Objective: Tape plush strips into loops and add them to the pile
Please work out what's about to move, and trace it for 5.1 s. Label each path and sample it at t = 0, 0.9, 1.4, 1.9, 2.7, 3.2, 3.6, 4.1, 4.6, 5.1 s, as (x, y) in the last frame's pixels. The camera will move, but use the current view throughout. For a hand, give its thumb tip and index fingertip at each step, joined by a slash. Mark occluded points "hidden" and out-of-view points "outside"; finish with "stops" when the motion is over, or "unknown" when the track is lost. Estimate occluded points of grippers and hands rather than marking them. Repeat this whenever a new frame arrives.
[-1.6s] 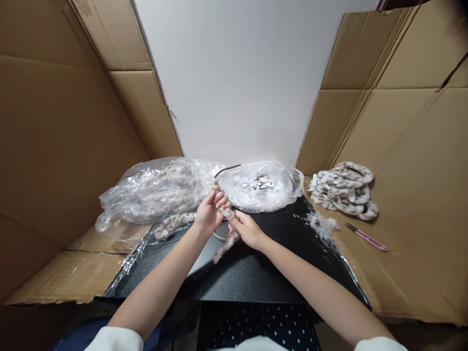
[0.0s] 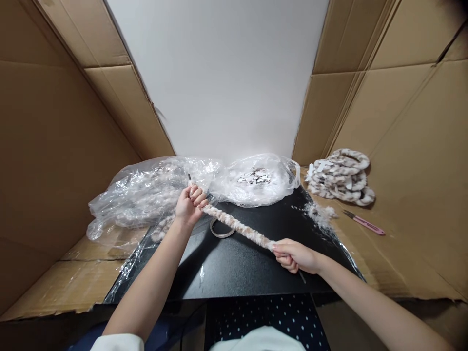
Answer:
white and brown plush strip with dark cord: (235, 225) (238, 229) (237, 232) (224, 233) (201, 241) (195, 242) (209, 233) (228, 242) (237, 241) (237, 243)
left hand: (194, 187)/(189, 196) (183, 187)/(178, 197) (177, 189)/(169, 199) (158, 202)/(150, 214) (145, 228)/(135, 234) (127, 240)/(121, 241) (138, 225)/(129, 232) (248, 216)/(245, 220) (254, 220)/(255, 222) (252, 223)/(254, 221)
right hand: (270, 246)/(285, 254) (284, 256)/(298, 266) (291, 262)/(312, 277) (287, 253)/(303, 265) (204, 249)/(197, 247) (251, 245)/(248, 249) (274, 230)/(275, 236) (268, 219)/(265, 221) (288, 200)/(280, 203) (299, 198)/(285, 195)

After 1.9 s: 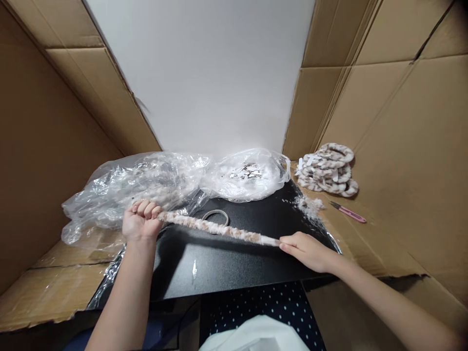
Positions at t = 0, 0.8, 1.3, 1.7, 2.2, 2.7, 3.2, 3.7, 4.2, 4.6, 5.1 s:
white and brown plush strip with dark cord: (216, 229) (192, 238) (186, 240) (201, 230) (221, 238) (230, 237) (229, 238) (229, 239) (225, 244) stops
left hand: (143, 200)/(135, 213) (129, 229)/(118, 235) (109, 242)/(103, 244) (121, 225)/(112, 234) (240, 211)/(237, 215) (246, 214)/(247, 217) (244, 218)/(246, 216) (241, 215)/(243, 218) (241, 210)/(244, 218) (249, 213)/(252, 219) (247, 210)/(245, 217)
right hand: (278, 245)/(293, 255) (195, 246)/(189, 245) (243, 240)/(241, 244) (266, 224)/(266, 230) (260, 214)/(257, 215) (279, 194)/(271, 197) (289, 192)/(276, 190) (279, 194)/(273, 192) (275, 201)/(272, 198) (250, 177)/(247, 175) (250, 185)/(247, 183)

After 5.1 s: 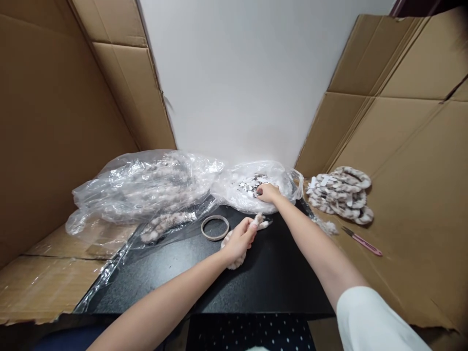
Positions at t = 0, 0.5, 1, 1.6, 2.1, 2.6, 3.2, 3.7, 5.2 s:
white and brown plush strip with dark cord: (234, 260) (234, 260) (237, 259) (237, 259) (236, 259) (239, 239) (234, 250) (234, 252) (240, 261)
right hand: (259, 197)/(257, 194) (257, 190)/(257, 187) (264, 204)/(268, 196) (259, 220)/(259, 218) (255, 223)/(254, 221) (262, 218)/(257, 215) (256, 228)/(246, 226) (257, 229)/(251, 226) (264, 230)/(263, 227)

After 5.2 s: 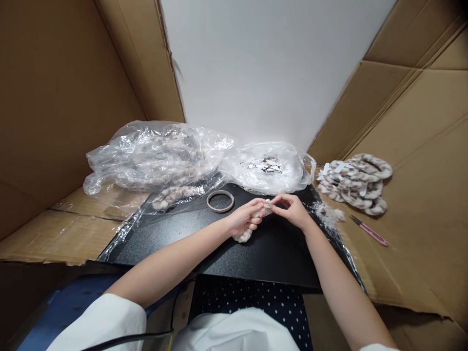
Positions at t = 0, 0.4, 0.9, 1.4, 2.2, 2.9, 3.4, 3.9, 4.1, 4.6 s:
white and brown plush strip with dark cord: (244, 235) (242, 237) (243, 237) (242, 233) (241, 227) (236, 211) (235, 210) (236, 219) (236, 220) (237, 231)
thin roll of tape: (220, 201) (220, 201) (220, 201) (220, 200) (251, 203) (262, 205) (264, 209) (264, 208) stops
right hand: (270, 209)/(269, 206) (267, 211)/(268, 211) (268, 209)/(270, 207) (229, 207)/(226, 208) (287, 198)/(284, 199) (272, 210)/(274, 211) (275, 220)/(279, 224) (294, 219)/(298, 225) (286, 207)/(291, 214) (270, 215)/(273, 219)

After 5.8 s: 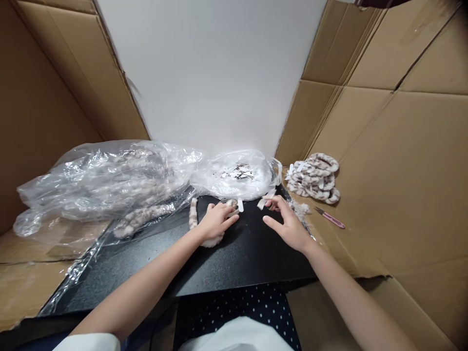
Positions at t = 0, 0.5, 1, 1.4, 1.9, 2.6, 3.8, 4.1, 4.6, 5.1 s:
short piece of white tape: (264, 201) (252, 182) (255, 185) (251, 190) (252, 189) (256, 191) (252, 190) (252, 189) (240, 219) (240, 220)
left hand: (238, 217)/(237, 219) (230, 212)/(229, 210) (234, 217)/(230, 216) (231, 219)/(233, 216) (239, 213)/(238, 213) (235, 212)/(227, 217) (237, 216)/(232, 219) (238, 217)/(232, 219) (238, 215)/(231, 215) (240, 216)/(238, 215)
right hand: (264, 216)/(262, 204) (233, 215)/(247, 180) (235, 215)/(250, 184) (239, 218)/(246, 187) (239, 216)/(247, 187) (232, 222)/(251, 186) (238, 219)/(246, 188) (239, 218)/(247, 187) (239, 212)/(241, 220) (235, 215)/(240, 226)

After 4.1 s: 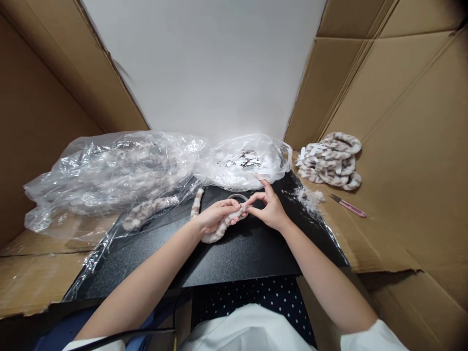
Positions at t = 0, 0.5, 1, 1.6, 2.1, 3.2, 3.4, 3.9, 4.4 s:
white and brown plush strip with dark cord: (209, 237) (209, 234) (207, 233) (208, 232) (202, 225) (200, 224) (199, 224) (200, 227) (202, 227)
short piece of white tape: (258, 176) (246, 209) (246, 211) (244, 206) (249, 220) (250, 213) (250, 212) (248, 205) (248, 206)
left hand: (243, 207)/(238, 210) (243, 205)/(236, 206) (245, 207)/(243, 206) (243, 203)/(240, 203) (247, 213)/(248, 214) (249, 216)/(250, 215) (249, 216)/(249, 215) (250, 215)/(253, 216) (251, 216)/(254, 218)
right hand: (245, 208)/(252, 175) (244, 202)/(247, 210) (240, 205)/(246, 216) (244, 204)/(248, 200) (242, 222)/(238, 204) (240, 211)/(247, 216) (241, 210)/(245, 213) (250, 209)/(247, 204) (242, 204)/(245, 206)

